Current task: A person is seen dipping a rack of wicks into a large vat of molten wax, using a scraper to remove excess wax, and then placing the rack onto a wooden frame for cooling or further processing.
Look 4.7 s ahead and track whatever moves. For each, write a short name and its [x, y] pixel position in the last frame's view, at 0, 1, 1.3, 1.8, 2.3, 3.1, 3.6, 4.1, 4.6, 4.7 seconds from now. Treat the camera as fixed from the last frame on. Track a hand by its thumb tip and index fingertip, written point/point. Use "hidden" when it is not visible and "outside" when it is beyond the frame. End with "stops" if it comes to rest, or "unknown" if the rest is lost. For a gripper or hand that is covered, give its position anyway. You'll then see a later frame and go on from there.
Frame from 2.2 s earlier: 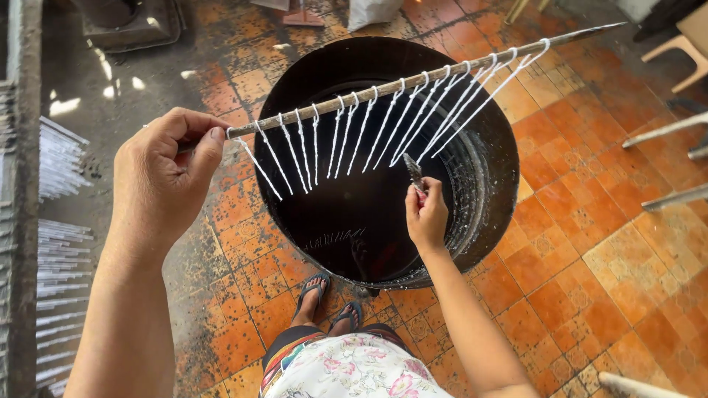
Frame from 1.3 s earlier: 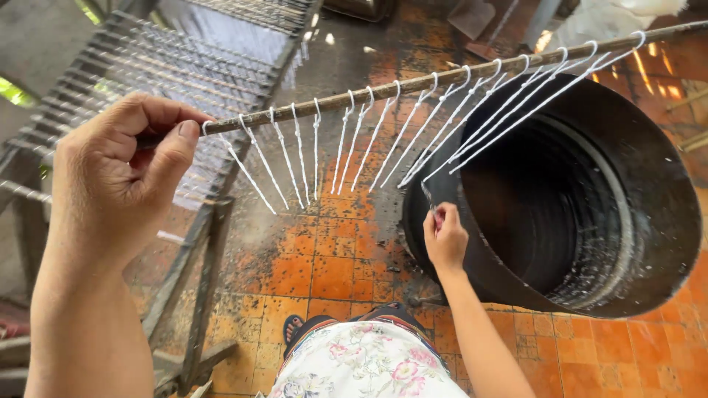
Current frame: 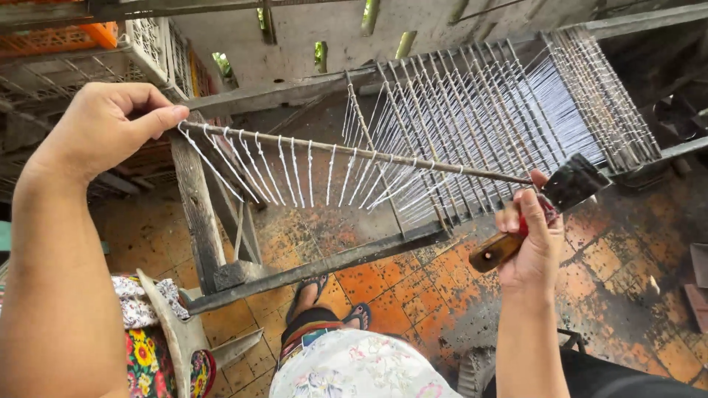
wooden rod with white wicks: [356, 153] [393, 110] [439, 96] [438, 110] [440, 110] [392, 156] [394, 158] [391, 151] stops
metal scraper with red and wooden handle: [539, 212] [521, 213] [544, 210] [527, 225] [526, 232] [436, 251] [436, 249] [445, 285] [504, 318] [511, 318]
left hand: [184, 111]/[173, 132] outside outside outside outside [358, 71]/[367, 66] [355, 68]/[372, 61] [327, 89]/[333, 78] [353, 191]/[354, 180] [374, 200]/[375, 192]
right hand: [525, 194]/[531, 177] [529, 193]/[519, 194] [551, 191]/[546, 192] [529, 209]/[525, 213] [524, 220]/[521, 222] [436, 232]/[435, 240] [435, 228]/[436, 238] [459, 264]/[455, 271] [504, 300]/[501, 305] [508, 300]/[507, 305]

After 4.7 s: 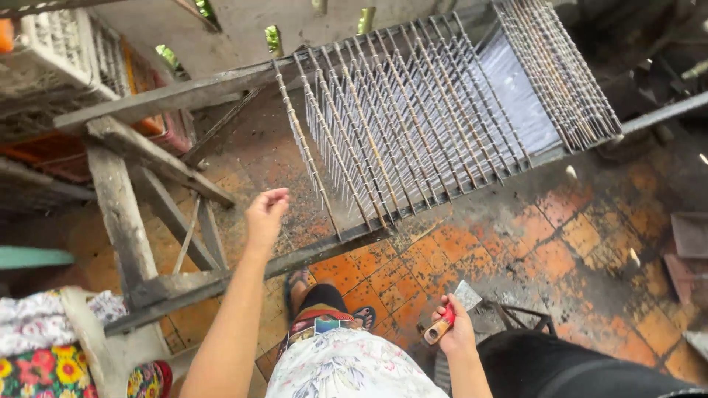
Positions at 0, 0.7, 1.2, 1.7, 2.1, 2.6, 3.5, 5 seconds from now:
metal scraper with red and wooden handle: [451, 313] [370, 245] [373, 241] [377, 232] [376, 229] stops
left hand: [286, 202]/[288, 193] [341, 205]/[355, 185] [341, 192]/[350, 170] [340, 182]/[347, 159] [331, 171]/[341, 152] [326, 163]/[339, 149] [311, 135]/[326, 122] [294, 123]/[298, 107]
right hand: [449, 294]/[448, 299] [368, 251]/[374, 248] [374, 246]/[385, 243] [379, 237]/[390, 234] [378, 234]/[381, 231] [375, 232]/[374, 228] stops

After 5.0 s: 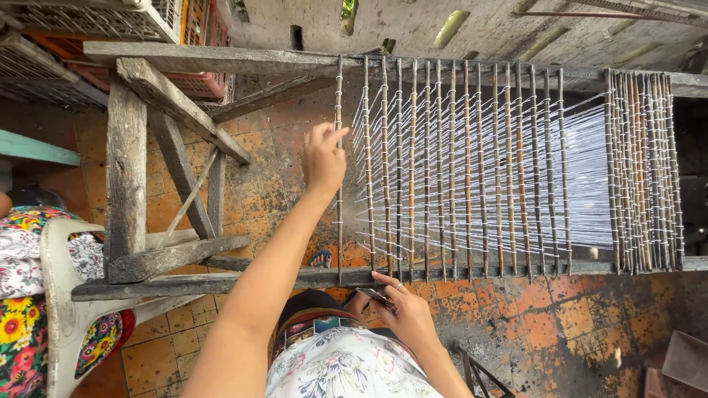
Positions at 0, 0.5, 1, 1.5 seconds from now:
metal scraper with red and wooden handle: [376, 296] [356, 300] [345, 306] [344, 306]
left hand: [336, 147]/[346, 131] [337, 190]/[334, 189] [325, 239]/[343, 229] [323, 209]/[338, 192]
right hand: [374, 302]/[380, 303] [353, 307]/[350, 287] [336, 311]/[335, 282] [336, 311]/[336, 285]

